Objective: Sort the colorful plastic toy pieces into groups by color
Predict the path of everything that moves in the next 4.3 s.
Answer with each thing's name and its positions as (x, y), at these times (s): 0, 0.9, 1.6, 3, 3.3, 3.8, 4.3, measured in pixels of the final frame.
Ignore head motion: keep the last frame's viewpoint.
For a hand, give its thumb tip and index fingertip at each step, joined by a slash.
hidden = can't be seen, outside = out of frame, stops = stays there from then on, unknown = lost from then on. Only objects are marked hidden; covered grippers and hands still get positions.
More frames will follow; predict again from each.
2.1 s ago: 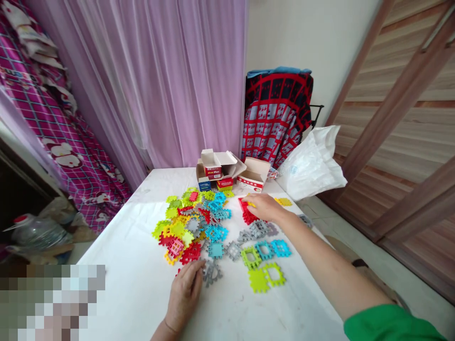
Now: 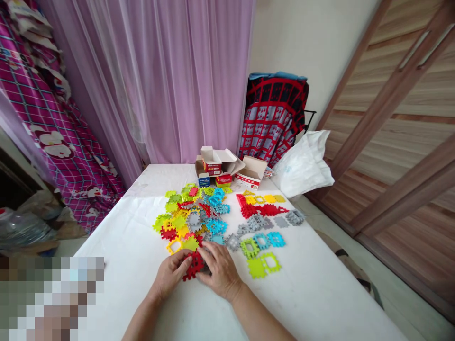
red tile with pink window: (195, 262) (198, 256) (198, 258) (200, 258) (209, 257) (210, 256) (212, 253)
left hand: (191, 257)/(194, 259) (197, 258)/(199, 256) (194, 256)/(198, 254) (190, 251)/(191, 249) (161, 242)/(161, 237) stops
right hand: (197, 272)/(196, 249) (201, 266)/(198, 259) (200, 269)/(201, 245) (210, 258)/(207, 253) (219, 254)/(217, 249) (212, 266)/(202, 248) (217, 260)/(209, 240)

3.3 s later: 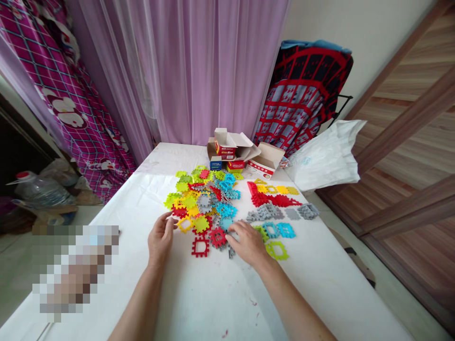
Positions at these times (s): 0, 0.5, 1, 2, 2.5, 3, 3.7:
red tile with pink window: (218, 238) (219, 237) (222, 234) (261, 193) (261, 198) stops
right hand: (228, 236)/(227, 231) (220, 246)/(211, 229) (226, 242)/(219, 222) (267, 199)/(255, 189) (280, 184)/(271, 180) (228, 236)/(221, 237) (200, 248)/(197, 245)

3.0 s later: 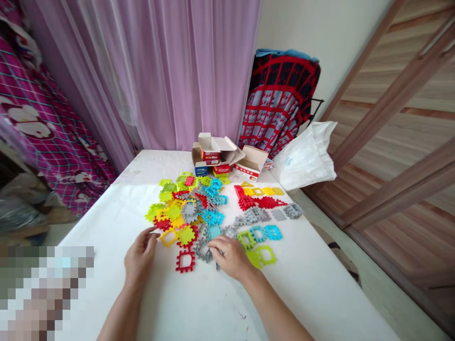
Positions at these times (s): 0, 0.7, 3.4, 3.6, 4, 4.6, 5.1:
red open square frame: (186, 260) (181, 256) (246, 199) stops
lime green solid gear tile: (186, 235) (186, 235) (186, 235) (186, 235) (186, 235) (184, 234) (168, 236)
left hand: (154, 235)/(154, 229) (154, 236)/(156, 230) (167, 231)/(168, 227) (167, 231)/(168, 226) (167, 232)/(167, 227) (185, 243)/(187, 231) (171, 245)/(176, 236)
right hand: (213, 247)/(205, 249) (183, 263)/(180, 260) (254, 202)/(244, 196) (255, 201)/(242, 191) (246, 204)/(240, 203) (212, 251)/(203, 249) (212, 251)/(203, 250)

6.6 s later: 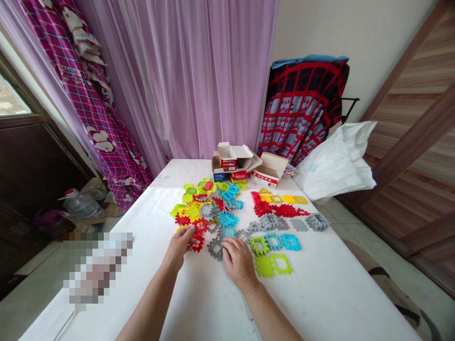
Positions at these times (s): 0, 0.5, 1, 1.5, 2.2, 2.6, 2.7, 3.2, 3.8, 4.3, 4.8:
red toothed square tile: (200, 226) (226, 239) (262, 206) (269, 197) (262, 208) stops
red four-pane window tile: (196, 243) (196, 243) (196, 243) (196, 243) (196, 243) (196, 243) (196, 243) (194, 237) (199, 235) (200, 244) (204, 249)
left hand: (197, 225)/(195, 230) (224, 236)/(220, 241) (214, 230)/(214, 229) (189, 239)/(190, 231) (187, 239)/(188, 231) (180, 237)/(183, 229) (180, 238)/(183, 229) (182, 236)/(184, 229) (195, 235)/(197, 237) (196, 237)/(201, 239) (200, 240)/(204, 240)
right hand: (227, 249)/(220, 245) (232, 249)/(229, 237) (263, 217)/(257, 200) (275, 204)/(268, 189) (272, 205)/(261, 193) (233, 224)/(228, 223) (216, 239)/(213, 236) (200, 240)/(201, 243) (206, 242)/(207, 250) (210, 250)/(200, 229) (209, 258)/(203, 239)

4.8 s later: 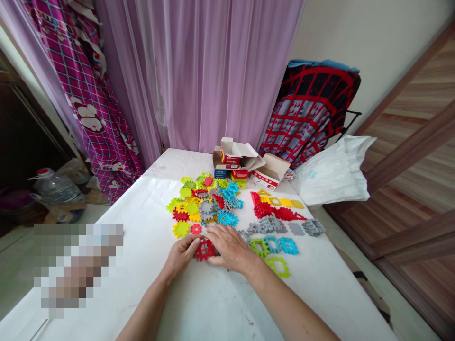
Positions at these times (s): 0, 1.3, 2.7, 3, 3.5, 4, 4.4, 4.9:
red four-pane window tile: (205, 249) (264, 207) stops
pale blue solid tile: (230, 232) (230, 232) (229, 249) (235, 259) (263, 268) (308, 251) (303, 245) (303, 246)
left hand: (201, 240)/(204, 239) (200, 235)/(201, 235) (228, 244)/(222, 250) (235, 251)/(228, 256) (239, 249)/(236, 254) (200, 238)/(201, 235) (200, 238)/(200, 236) (203, 228)/(203, 219)
right hand: (210, 258)/(204, 239) (274, 207)/(268, 196) (234, 253)/(229, 237) (241, 274)/(235, 247) (273, 283)/(266, 257) (317, 264)/(309, 244) (312, 257)/(302, 238) (320, 251)/(316, 243)

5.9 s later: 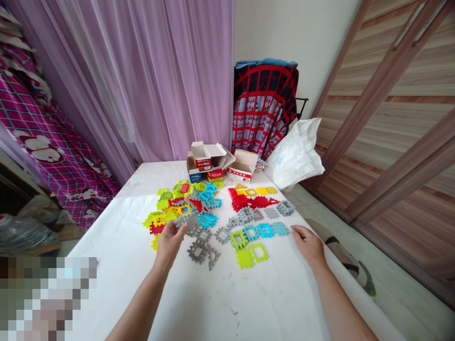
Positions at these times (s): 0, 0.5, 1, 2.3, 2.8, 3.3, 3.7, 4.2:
gray solid gear tile: (188, 224) (201, 244) (225, 246) (274, 201) (273, 210) stops
left hand: (188, 223)/(183, 226) (209, 238)/(204, 238) (223, 241)/(216, 239) (172, 245)/(173, 236) stops
right hand: (294, 231)/(290, 228) (256, 241)/(252, 230) (227, 255)/(226, 238) (281, 216)/(270, 206) (281, 212)/(271, 207) (286, 231)/(278, 228) (285, 234)/(279, 231) (286, 234)/(281, 232)

